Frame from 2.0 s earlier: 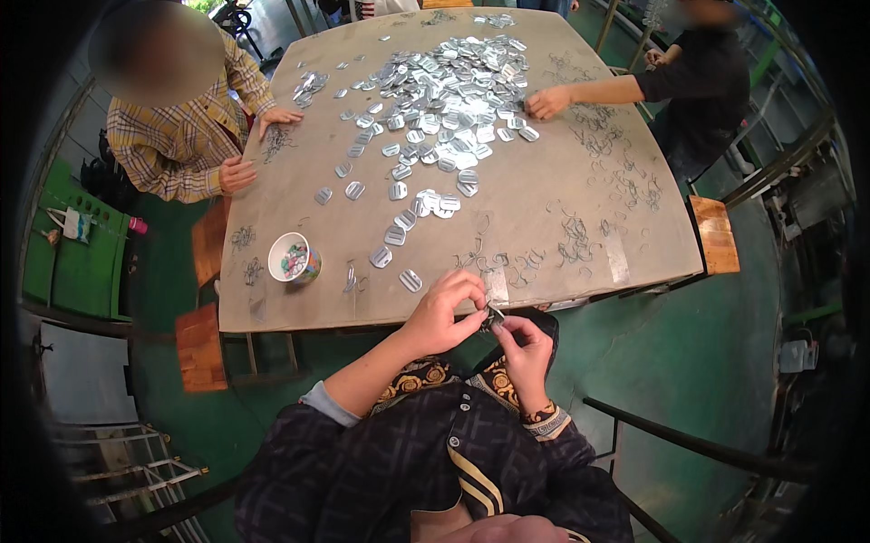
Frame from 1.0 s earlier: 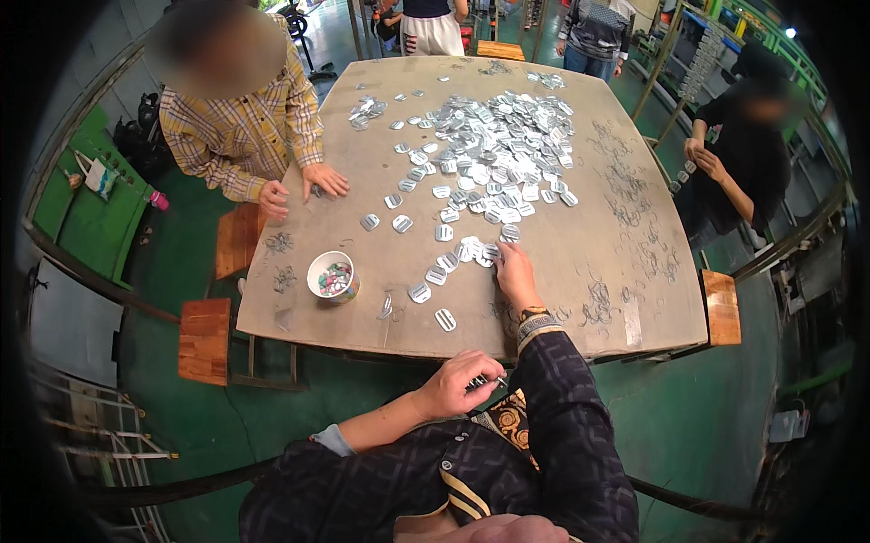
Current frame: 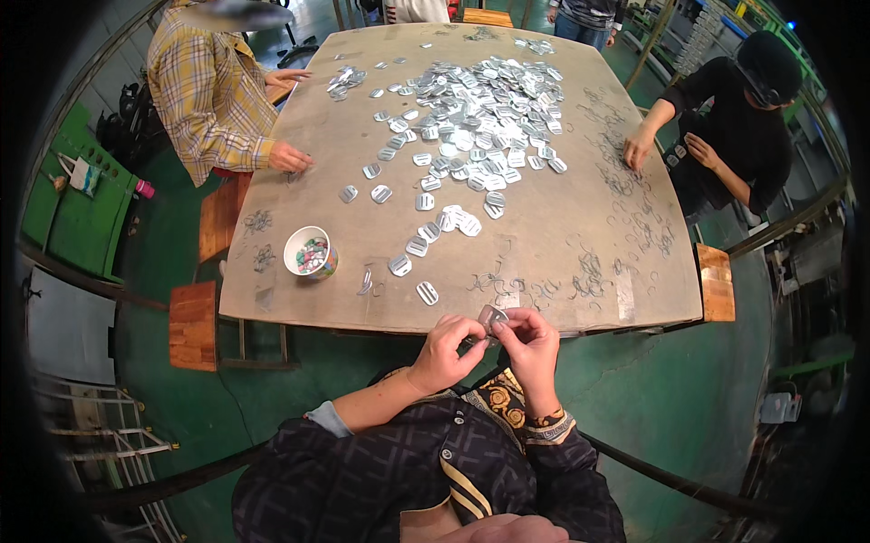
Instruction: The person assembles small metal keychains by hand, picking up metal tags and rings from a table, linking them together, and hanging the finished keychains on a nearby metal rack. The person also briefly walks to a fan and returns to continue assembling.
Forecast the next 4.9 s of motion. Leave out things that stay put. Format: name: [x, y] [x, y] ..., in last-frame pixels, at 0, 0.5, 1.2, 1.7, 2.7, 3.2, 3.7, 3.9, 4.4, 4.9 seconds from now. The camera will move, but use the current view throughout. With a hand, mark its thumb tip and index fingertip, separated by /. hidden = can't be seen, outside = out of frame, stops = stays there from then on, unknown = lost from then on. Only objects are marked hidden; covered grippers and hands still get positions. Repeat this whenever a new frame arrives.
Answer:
long chain of linked metal tags: [485, 342] [493, 348] [504, 338] [482, 348] [459, 359] [491, 353] [492, 352] [491, 359] [506, 356] [514, 347]
slotted silver metal tag: [492, 319] [520, 338] [526, 335] [501, 338] hidden hidden hidden hidden hidden hidden
slotted silver metal tag: [493, 209] [493, 209] [493, 209] [493, 209] [493, 206] [493, 323] [510, 344] [512, 350] [521, 356] [528, 346]
left hand: [482, 344]/[479, 336] [466, 302]/[462, 297] [477, 293]/[476, 291] [482, 339]/[479, 332] [470, 358]/[465, 353] [483, 353]/[479, 348] [478, 353]/[483, 345] [484, 304]/[485, 299] [490, 291]/[487, 289] [508, 339]/[506, 336]
right hand: [497, 325]/[502, 315] [512, 344]/[518, 337] [516, 341]/[522, 336] [492, 342]/[498, 334] [484, 219]/[487, 220] [500, 319]/[501, 318] [503, 349]/[508, 338] [506, 356]/[511, 348] [511, 361]/[517, 353] [515, 350]/[533, 333]

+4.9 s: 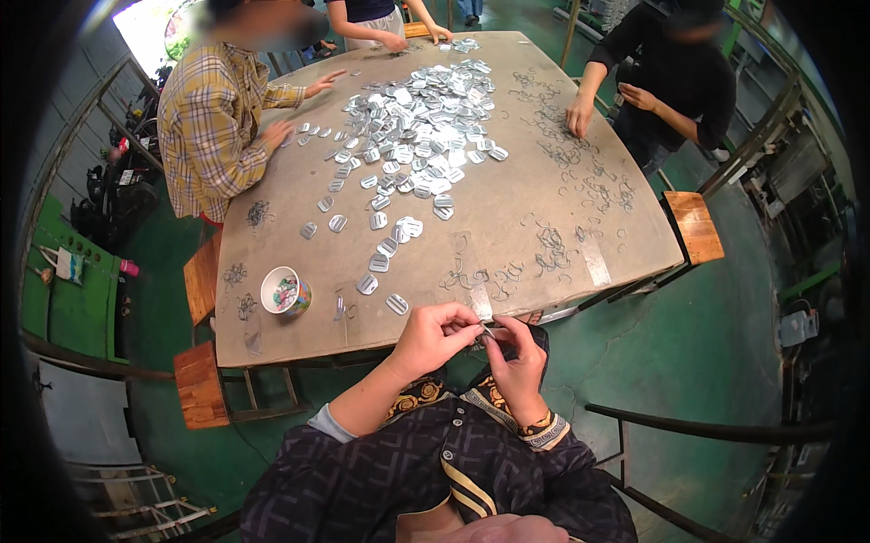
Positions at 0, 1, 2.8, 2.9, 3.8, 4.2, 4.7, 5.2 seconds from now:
long chain of linked metal tags: [484, 335] [479, 369] [782, 492] hidden hidden hidden hidden hidden
left hand: [476, 329]/[475, 326] [507, 345]/[505, 330] [458, 317]/[461, 311] [458, 317]/[461, 311] [470, 322]/[470, 316] [460, 238]/[454, 224] [430, 177]/[416, 155] [448, 174]/[441, 157]
right hand: [487, 338]/[498, 317] [514, 346]/[522, 341] unknown

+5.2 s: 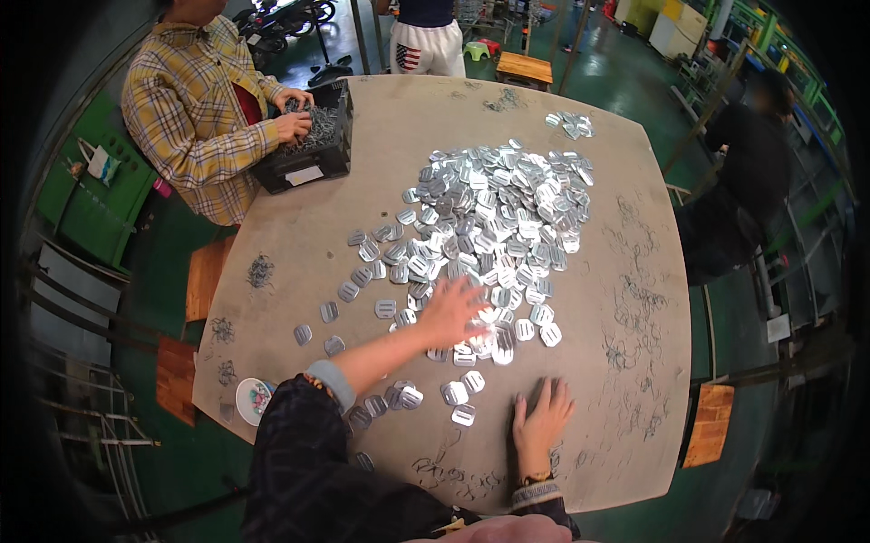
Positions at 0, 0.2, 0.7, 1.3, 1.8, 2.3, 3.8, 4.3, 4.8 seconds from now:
pile of silver metal tags: [492, 231] [492, 235] [490, 228] [497, 238] [496, 250] [492, 243] [487, 262] stops
left hand: [483, 325]/[485, 296] [489, 265]/[484, 235] [491, 323]/[501, 299] [555, 256]/[557, 233] [517, 186]/[502, 159] [497, 279]/[503, 254] [585, 290]/[583, 288] [408, 320]/[404, 310] [352, 311]/[343, 295]
right hand: [521, 402]/[549, 384] [526, 376]/[560, 358] [524, 380]/[560, 360] [520, 381]/[559, 363] [518, 379]/[557, 361] [516, 380]/[556, 361] [521, 376]/[558, 358] [533, 369]/[566, 354] [533, 370]/[567, 352]

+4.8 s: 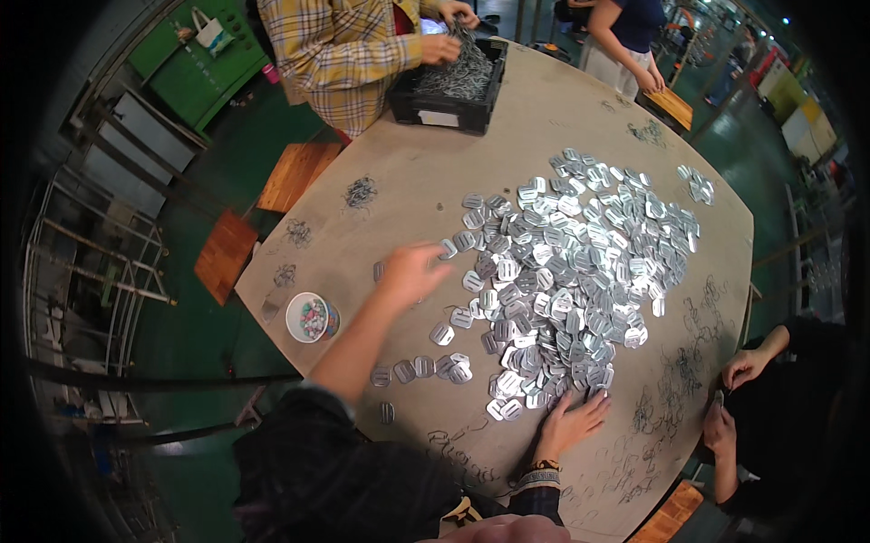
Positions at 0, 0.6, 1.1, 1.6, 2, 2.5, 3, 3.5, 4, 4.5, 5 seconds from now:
short chain of metal tags: hidden hidden [568, 408] [562, 421] [474, 467] [422, 479] [427, 472] [450, 485] [439, 491] [422, 470] [427, 460]
slotted silver metal tag: hidden hidden hidden hidden hidden hidden hidden hidden hidden [537, 443] [577, 410]
left hand: [445, 271]/[442, 252] [484, 317]/[488, 306] [469, 311]/[467, 310] [459, 378]/[461, 373] [402, 436]/[397, 431] [410, 479]/[411, 475] [415, 468]/[417, 464] [420, 475]/[420, 470] [428, 492]/[427, 486] [423, 467]/[420, 463] [429, 458]/[427, 452]
right hand: [571, 394]/[605, 393] [570, 394]/[605, 393] [557, 402]/[579, 400] [554, 415]/[562, 418] [471, 466]/[485, 454] [428, 482]/[442, 467] [434, 473]/[446, 464] [450, 493]/[470, 484] [438, 492]/[456, 487] [472, 464]/[500, 452] [570, 413]/[573, 415]

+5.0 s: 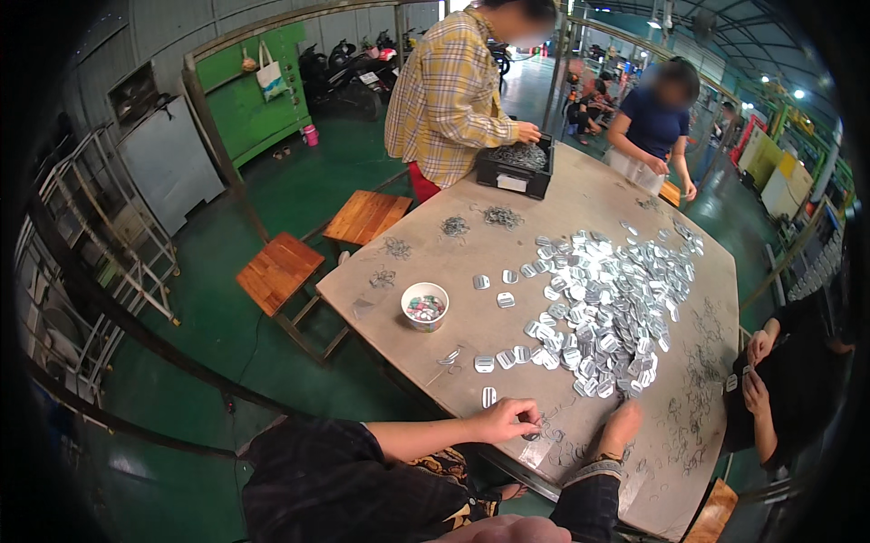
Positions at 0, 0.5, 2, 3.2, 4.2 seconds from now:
short chain of metal tags: [530, 433] [551, 434] [590, 464] [589, 460] [602, 540]
slotted silver metal tag: [629, 395] [568, 421] [595, 460] hidden hidden
left hand: [533, 430]/[530, 424] [550, 434]/[547, 426] [569, 402]/[564, 402] [586, 444]/[591, 442] [604, 521]/[609, 521]
right hand: [622, 403]/[625, 405] [574, 426]/[570, 433] [592, 467]/[587, 469] [580, 483]/[583, 481] unknown

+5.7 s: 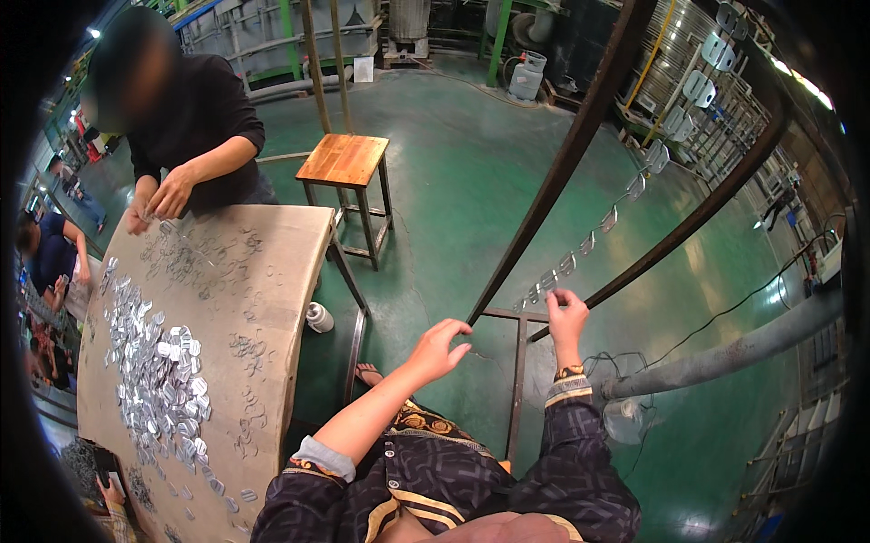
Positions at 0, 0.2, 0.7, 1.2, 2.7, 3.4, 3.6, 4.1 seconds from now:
short chain of metal tags: [536, 293] [551, 279] [551, 290] [551, 290] hidden hidden hidden hidden
left hand: [468, 347]/[467, 330] [439, 362]/[438, 347] [397, 377]/[392, 363] [380, 382]/[374, 371] [283, 428]/[282, 424] [234, 446]/[233, 444] [241, 439]/[240, 439] [250, 453]/[248, 454]
right hand: [550, 293]/[554, 293] [563, 276]/[567, 276] [570, 267]/[585, 263] [616, 237]/[630, 241] [297, 338]/[298, 333] [230, 367]/[231, 361] [223, 367]/[223, 362] [224, 367]/[223, 361]

